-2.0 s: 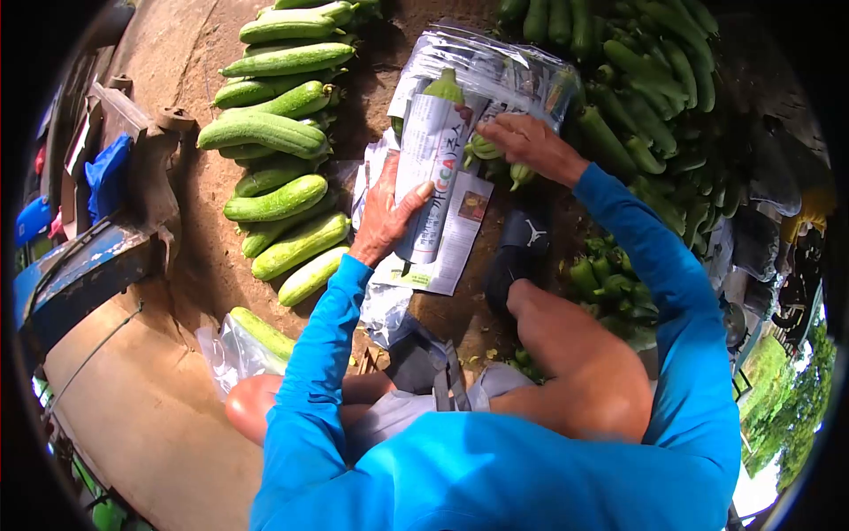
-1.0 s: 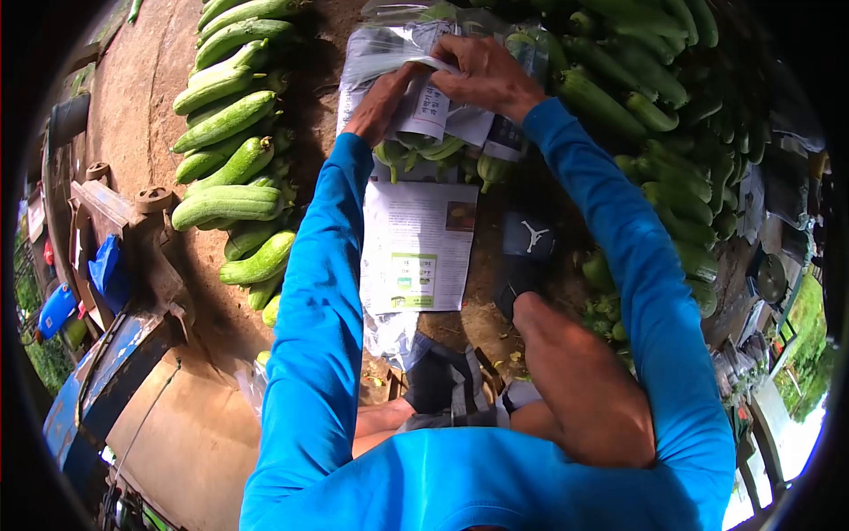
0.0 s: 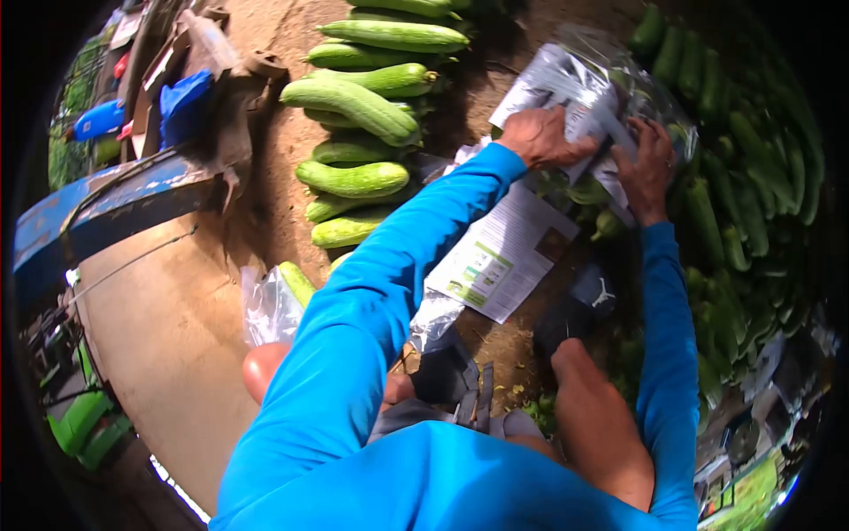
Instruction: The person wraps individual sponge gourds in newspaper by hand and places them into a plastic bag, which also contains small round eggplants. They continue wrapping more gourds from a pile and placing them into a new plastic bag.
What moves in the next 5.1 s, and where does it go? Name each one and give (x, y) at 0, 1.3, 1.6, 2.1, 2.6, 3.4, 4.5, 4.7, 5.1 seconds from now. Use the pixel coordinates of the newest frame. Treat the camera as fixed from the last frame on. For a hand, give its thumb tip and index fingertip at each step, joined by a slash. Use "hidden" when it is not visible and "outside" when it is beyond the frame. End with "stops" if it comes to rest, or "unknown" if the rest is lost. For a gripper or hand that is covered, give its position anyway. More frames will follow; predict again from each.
newspaper-wrapped sponge gourd: (584, 126) (568, 137) stops
long green sponge gourd: hidden outside outside (276, 122) (314, 299) (308, 261) (480, 314) (483, 312) (472, 300)
clear plastic bag of wrapped gourds: (597, 113) (597, 112) (598, 112) (591, 120) (589, 146) stops
left hand: (591, 142)/(551, 120) (432, 14)/outside outside (246, 124)/(268, 93) (289, 313)/(297, 278) (277, 287)/(283, 257) (454, 299)/(475, 290) (460, 302)/(479, 293) (455, 294)/(467, 277)
right hand: (616, 143)/(631, 117) (563, 129)/(569, 102) (564, 130)/(571, 103) (560, 129)/(565, 100) (462, 282)/(473, 251) (468, 306)/(476, 303) (469, 332)/(472, 324) (468, 335)/(472, 328) (481, 319)/(485, 308)

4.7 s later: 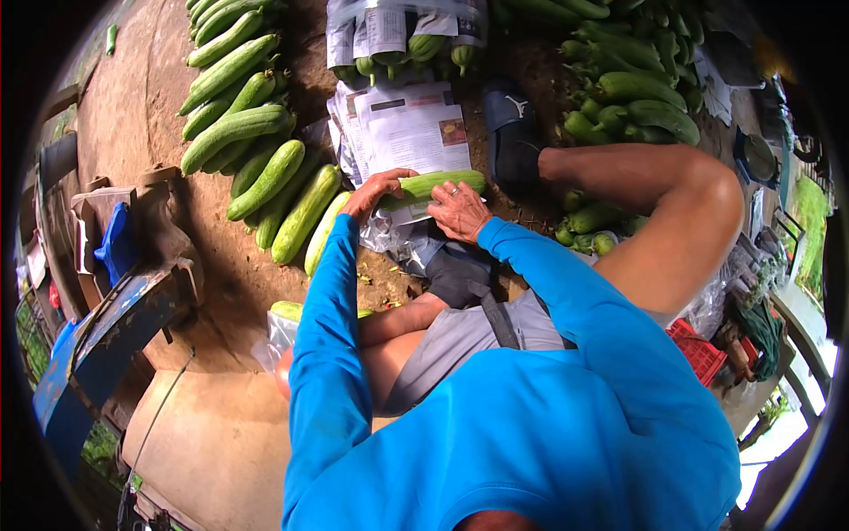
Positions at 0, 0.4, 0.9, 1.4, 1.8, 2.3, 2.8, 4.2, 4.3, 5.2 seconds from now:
long green sponge gourd: (431, 186) (416, 186) (428, 168) (412, 144) (403, 134) (417, 135) (338, 65) (352, 32) (349, 31) hidden
newspaper sheet with green advert: (415, 141) (415, 143) (417, 147) (409, 124) (404, 121) (451, 137) (353, 75) (361, 44) (358, 42) hidden
clear plastic bag of wrapped gourds: (406, 29) (406, 29) (406, 29) (406, 29) (406, 29) (406, 29) (396, 4) (398, 2) outside (370, 22)
left hand: (400, 183)/(416, 176) (399, 191)/(398, 174) (428, 198)/(418, 157) (421, 162)/(405, 127) (413, 177)/(401, 142) (405, 171)/(368, 109) (349, 84)/(321, 71) (362, 33)/(335, 34) (362, 34)/(336, 36) (454, 197)/(443, 189)
right hand: (441, 219)/(438, 210) (435, 194)/(431, 184) (457, 141)/(461, 140) (433, 163)/(420, 122) (430, 146)/(425, 115) (387, 105)/(381, 152) (349, 7)/outside (343, 14)/(351, 5) (343, 15)/(349, 6) (380, 38)/(356, 12)

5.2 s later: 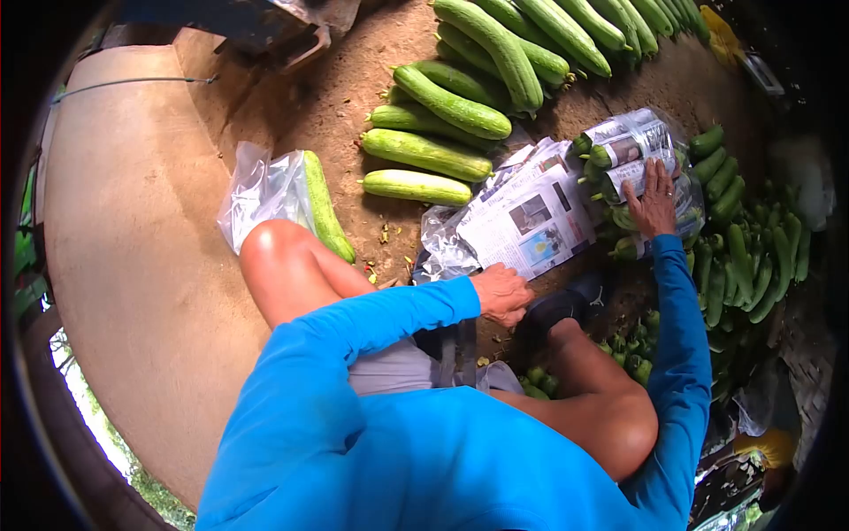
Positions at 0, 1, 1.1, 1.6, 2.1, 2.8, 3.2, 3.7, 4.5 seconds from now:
green sponge gourd: (451, 105) (461, 111) (462, 112) (472, 136) (474, 147) (478, 149) (480, 154) (513, 257) (505, 275)
newspaper sheet with blue picture: (531, 228) (531, 228) (531, 228) (525, 230) (527, 227) (528, 237) (529, 237) (534, 238) (526, 247)
left hand: (521, 307)/(522, 294) (436, 119)/(447, 86) (437, 122)/(445, 89) (452, 158)/(440, 121) (463, 170)/(442, 143) (459, 170)/(443, 139) (459, 175)/(443, 144) (485, 256)/(503, 230) (491, 258)/(518, 252)
right hand: (629, 182)/(649, 155) (489, 283)/(506, 256) (491, 285)/(505, 263) (488, 276)/(500, 278) (485, 273)/(498, 276) (489, 257)/(497, 272) (495, 271)/(498, 276) (481, 280)/(486, 271) (498, 291)/(504, 285)

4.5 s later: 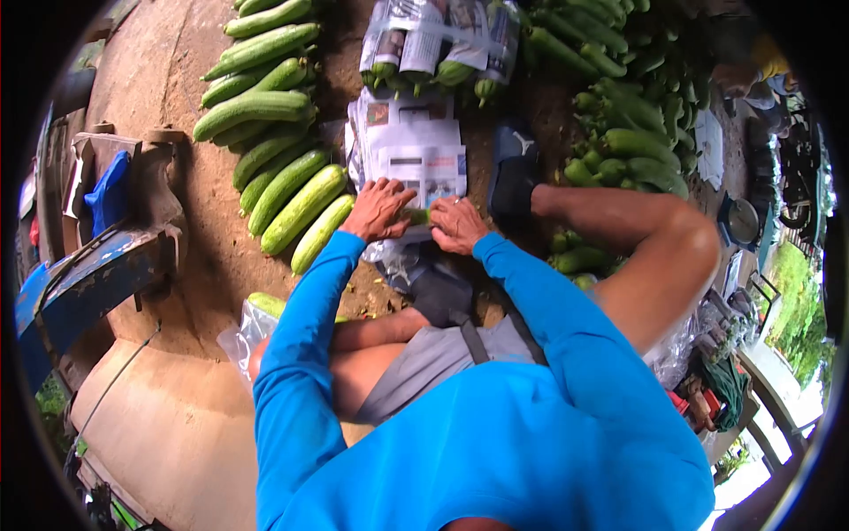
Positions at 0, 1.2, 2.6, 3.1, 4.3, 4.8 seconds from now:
green sponge gourd: (417, 215) (449, 237) (449, 237) (450, 232) (420, 223) (409, 213)
empty clear plastic bag: (247, 339) (220, 329) (674, 86) (692, 123) stops
left hand: (405, 216)/(414, 190) (201, 338)/(203, 332) (326, 173)/(338, 179) (410, 243)/(415, 212) (394, 232)/(381, 231) (390, 220)/(375, 225)
right hand: (437, 229)/(436, 220) (322, 247)/(328, 244) (755, 115)/(753, 112) (511, 62)/(490, 62) (430, 237)/(433, 206) (438, 207)/(438, 203)

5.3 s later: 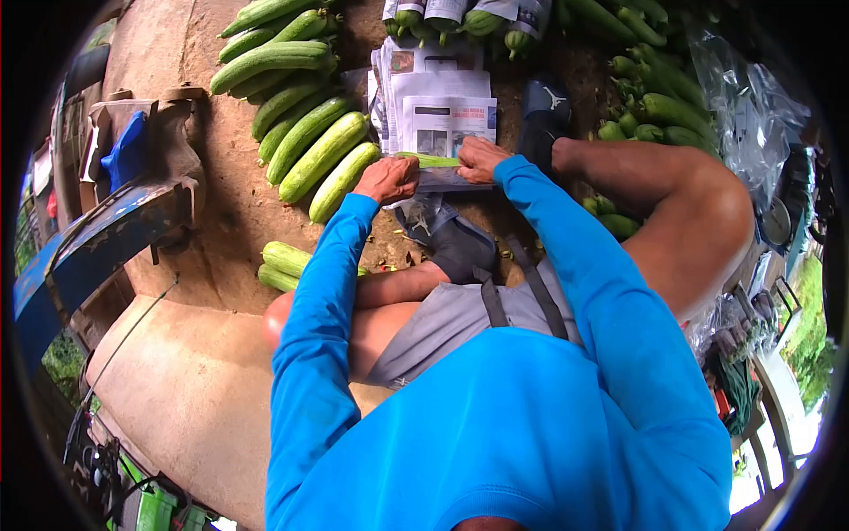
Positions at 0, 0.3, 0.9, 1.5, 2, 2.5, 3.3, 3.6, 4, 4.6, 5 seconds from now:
green sponge gourd: (438, 162) (439, 167) (433, 163) (441, 152) (448, 121) (432, 107) (468, 58) outside (523, 3) (497, 4) outside
newspaper sheet with blue picture: (448, 134) (448, 133) (449, 133) (446, 128) (450, 110) (433, 105) (467, 78) (495, 10) (513, 13) (489, 14) (461, 2)
left hand: (414, 180)/(413, 160) (425, 167)/(417, 157) (442, 206)/(434, 189) (434, 177)/(439, 143) (442, 136)/(434, 121) (443, 146)/(444, 110) (464, 128)/(467, 88) (422, 59)/(494, 57) (462, 46)/(489, 56) (465, 45)/(448, 38) (467, 58)/(438, 29)
right hand: (459, 172)/(466, 167) (458, 178)/(463, 171) (455, 174)/(466, 167) (456, 146)/(465, 145) (464, 143)/(461, 112) (457, 131)/(460, 99) (490, 28)/(479, 62) outside/(433, 5) outside outside outside

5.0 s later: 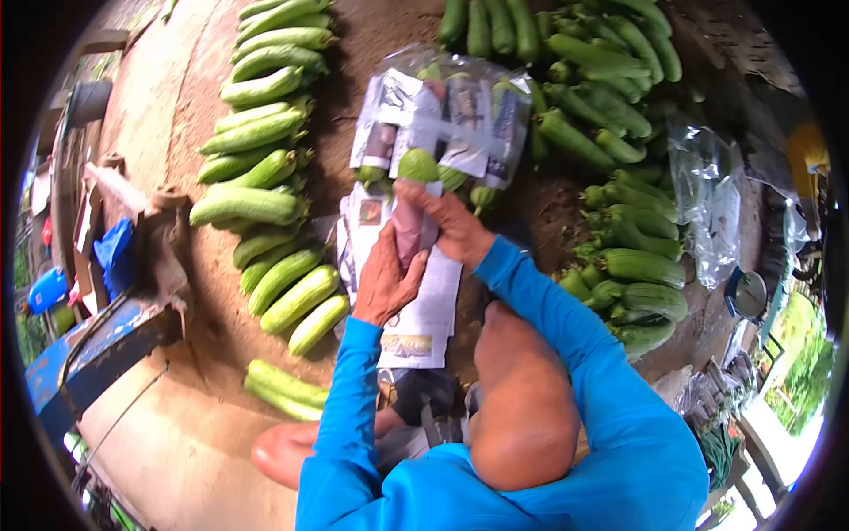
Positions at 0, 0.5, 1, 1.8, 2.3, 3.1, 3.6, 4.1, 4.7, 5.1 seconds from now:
green sponge gourd: (413, 219) (381, 212) (429, 181) (463, 143) (477, 124) (509, 123) (506, 139) (489, 149) stops
newspaper sheet with blue picture: (413, 219) (381, 212) (429, 181) (464, 143) (477, 124) (507, 124) (504, 140) (486, 148) stops
green sponge gourd: (265, 243) (265, 243) (265, 243) (265, 243) (265, 243) (265, 243) (265, 243) (265, 243) (262, 240) (253, 265)
left hand: (424, 253)/(397, 215) (397, 240)/(377, 221) (434, 214)/(410, 194) (484, 150)/(462, 124) (492, 150)/(467, 144) (502, 172)/(479, 136) (377, 280)/(380, 275) (262, 300)/(270, 302) (253, 260)/(224, 242) (255, 288)/(241, 261)
right hand: (410, 188)/(399, 178) (449, 145)/(461, 120) (459, 117)/(458, 116) (470, 138)/(477, 124) (498, 123)/(500, 125) (483, 118)/(516, 129) (488, 115)/(511, 127) (388, 228)/(378, 199) (397, 296)/(385, 270) (393, 377)/(391, 344)

